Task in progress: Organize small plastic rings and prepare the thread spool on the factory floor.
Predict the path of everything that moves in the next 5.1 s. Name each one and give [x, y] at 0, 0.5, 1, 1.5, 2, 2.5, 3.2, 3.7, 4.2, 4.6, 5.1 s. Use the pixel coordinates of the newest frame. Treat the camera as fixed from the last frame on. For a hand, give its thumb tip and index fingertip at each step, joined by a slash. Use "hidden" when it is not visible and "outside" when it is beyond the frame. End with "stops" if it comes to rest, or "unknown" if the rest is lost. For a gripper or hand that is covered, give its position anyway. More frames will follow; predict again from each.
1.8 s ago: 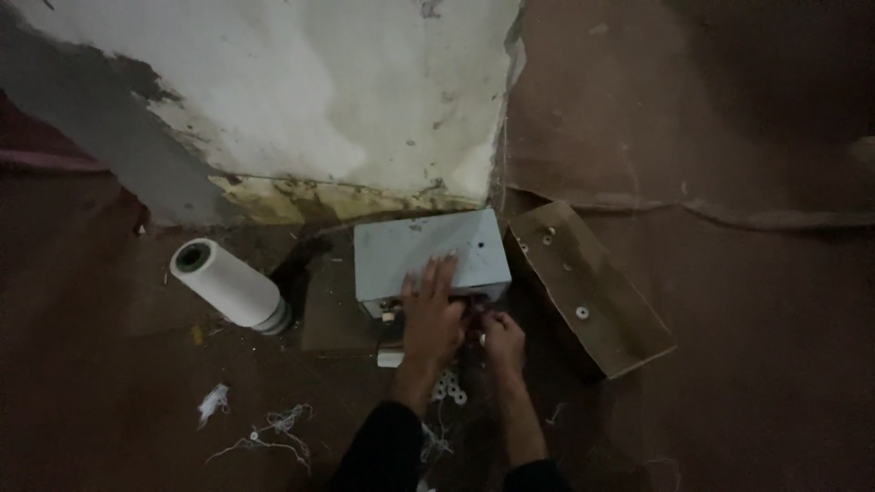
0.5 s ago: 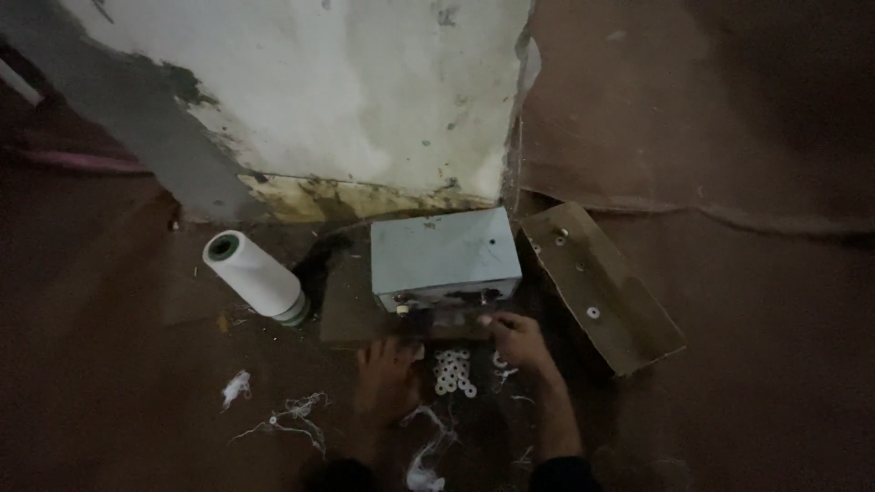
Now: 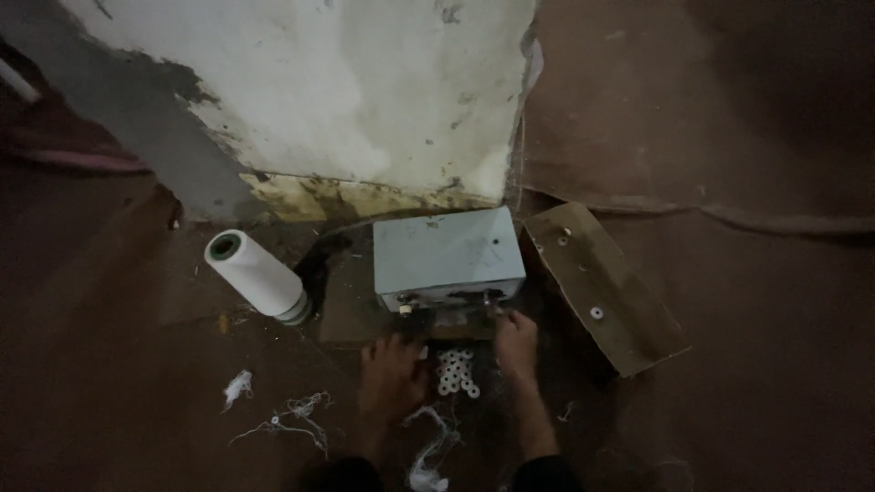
small white plastic bobbin ring: [499, 312] [503, 313] [557, 282] hidden hidden hidden hidden hidden hidden hidden hidden
small white plastic bobbin ring: hidden hidden hidden hidden hidden [466, 356] [453, 312] stops
left hand: [427, 368]/[422, 341] [431, 360]/[428, 348] [430, 362]/[431, 351] [445, 378]/[453, 362] [471, 392]/[458, 348] [462, 398]/[451, 379] [436, 381]/[433, 358] [406, 376]/[409, 340] [405, 369]/[410, 333] stops
right hand: [491, 314]/[483, 311] [500, 312]/[491, 311] [550, 294]/[544, 290] [476, 364]/[464, 349] [473, 362]/[473, 359] [471, 356]/[470, 359] [455, 314]/[449, 311] [454, 311]/[448, 305] stops

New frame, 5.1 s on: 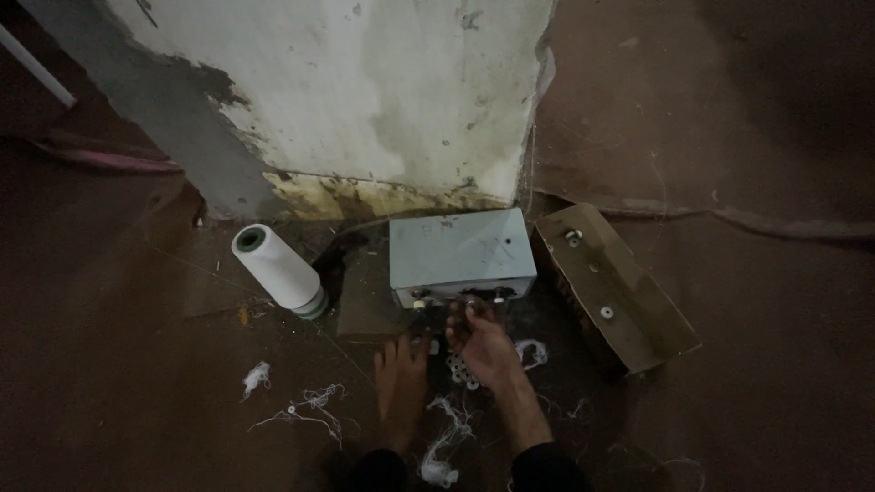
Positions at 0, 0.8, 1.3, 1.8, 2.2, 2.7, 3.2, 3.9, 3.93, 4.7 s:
small white plastic bobbin ring: [470, 305] [471, 303] [471, 301] [470, 302] [467, 303] [468, 302] [469, 302] [473, 323] [471, 327] hidden
left hand: [419, 361]/[426, 330] [425, 364]/[426, 333] [421, 361]/[426, 331] [423, 362]/[424, 334] [420, 362]/[425, 332] [423, 364]/[425, 330] [422, 362]/[425, 332] [458, 351]/[456, 327] [463, 347]/[463, 325] [491, 313]/[488, 302]
right hand: [470, 312]/[467, 301] [469, 312]/[466, 305] [469, 313]/[469, 304] [469, 312]/[466, 303] [465, 314]/[462, 304] [467, 314]/[467, 304] [468, 314]/[468, 302] [478, 333]/[471, 318] [480, 334]/[470, 320] [506, 300]/[499, 310]

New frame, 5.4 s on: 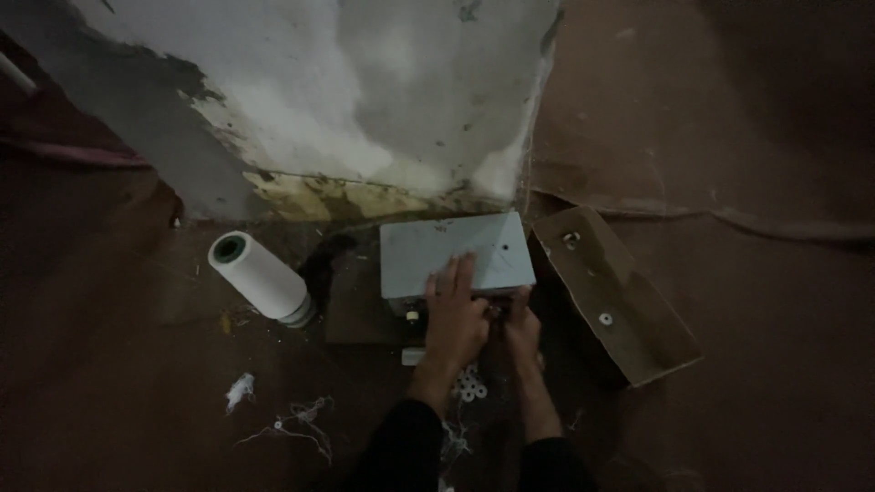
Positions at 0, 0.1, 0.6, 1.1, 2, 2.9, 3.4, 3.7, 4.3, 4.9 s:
small white plastic bobbin ring: hidden hidden hidden hidden [509, 338] [511, 337] [513, 337] [512, 337] [512, 332] [493, 329]
left hand: [484, 315]/[482, 310] [487, 315]/[485, 311] [493, 321]/[492, 315] [489, 312]/[492, 280] [496, 307]/[493, 293] [489, 311]/[489, 314] [488, 309]/[488, 309] [488, 308]/[489, 307] [493, 301]/[488, 308] [426, 383]/[428, 348]
right hand: [520, 284]/[494, 305] [505, 294]/[491, 309] [507, 292]/[498, 312] [495, 314]/[498, 312] [504, 306]/[497, 316] [508, 300]/[505, 313] [507, 303]/[505, 311] [502, 313]/[501, 313] [505, 302]/[500, 307] [491, 333]/[485, 335]

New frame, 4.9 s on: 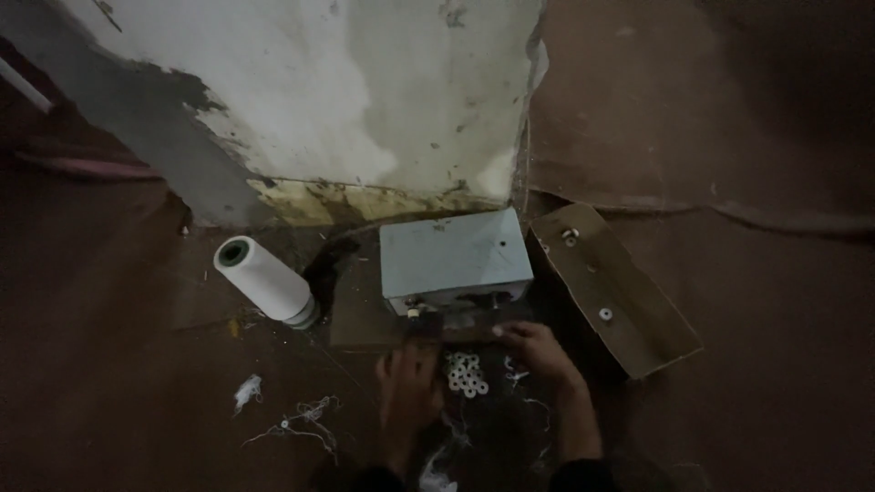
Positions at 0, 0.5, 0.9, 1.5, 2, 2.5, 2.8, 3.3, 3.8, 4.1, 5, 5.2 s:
small white plastic bobbin ring: [498, 331] [491, 324] [501, 320] [504, 314] [514, 312] [545, 318] [593, 270] [585, 275] stops
left hand: [433, 385]/[434, 351] [422, 375]/[427, 348] [423, 371]/[427, 345] [419, 371]/[428, 335] [419, 371]/[425, 336] [415, 379]/[424, 336] [424, 372]/[423, 334] [426, 362]/[427, 332] [421, 379]/[426, 331] [419, 373]/[426, 331] [433, 368]/[427, 333] [425, 366]/[426, 335]
right hand: [495, 334]/[490, 336] [498, 326]/[492, 325] [503, 324]/[495, 323] [502, 317]/[500, 318] [513, 312]/[508, 315] [542, 318]/[551, 295] [565, 280]/[548, 287] [446, 370]/[449, 363] [456, 364]/[458, 346] [456, 378]/[465, 371] [460, 327]/[453, 311] [465, 319]/[461, 306]

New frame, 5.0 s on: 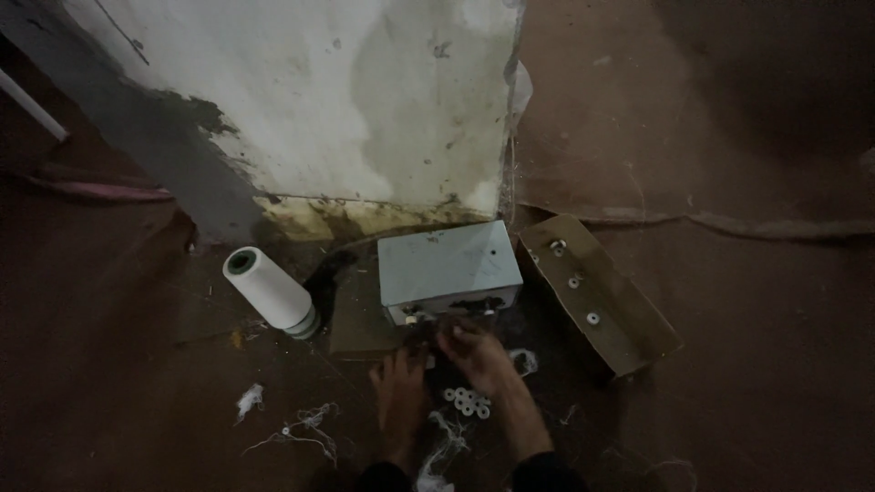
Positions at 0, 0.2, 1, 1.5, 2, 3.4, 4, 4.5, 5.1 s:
left hand: [431, 378]/[425, 344] [423, 377]/[424, 347] [434, 388]/[425, 346] [435, 382]/[428, 348] [419, 379]/[420, 350] [419, 377]/[423, 345] [421, 379]/[423, 348] [443, 368]/[445, 343] [470, 343]/[466, 329]
right hand: [457, 334]/[450, 319] [461, 326]/[457, 314] [457, 327]/[459, 313] [461, 330]/[458, 316] [460, 328]/[462, 316] [461, 326]/[462, 316] [462, 327]/[463, 315] [464, 330]/[458, 320] [495, 312]/[486, 319]

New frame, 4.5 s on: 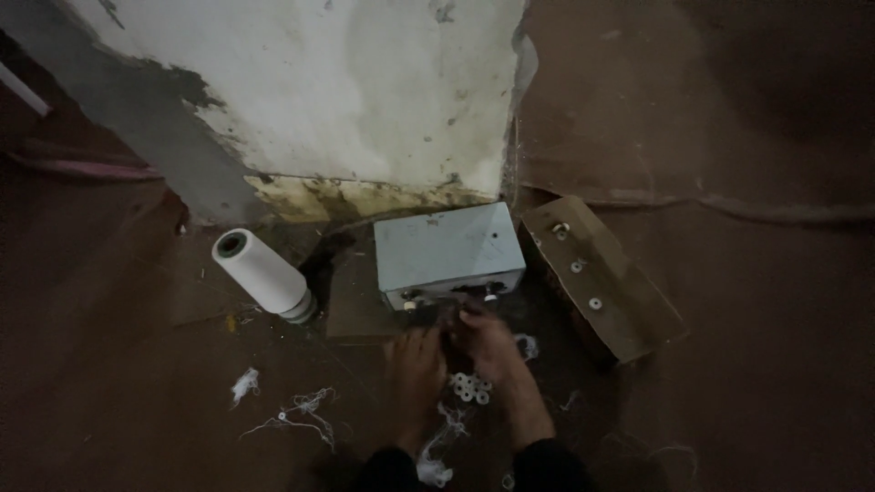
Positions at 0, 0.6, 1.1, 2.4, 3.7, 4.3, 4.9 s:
small white plastic bobbin ring: [462, 312] [470, 316] hidden hidden hidden [489, 293] [489, 293]
left hand: [440, 355]/[442, 329] [467, 330]/[464, 315] [482, 303]/[475, 296] [492, 314]/[482, 302] [476, 306]/[469, 302] [470, 307]/[465, 300] [478, 298]/[471, 275]
right hand: [462, 317]/[456, 306] [494, 298]/[484, 305] [504, 279]/[490, 292] [502, 289]/[488, 324] [490, 307]/[484, 311] [472, 328]/[467, 336] [481, 336]/[471, 342]

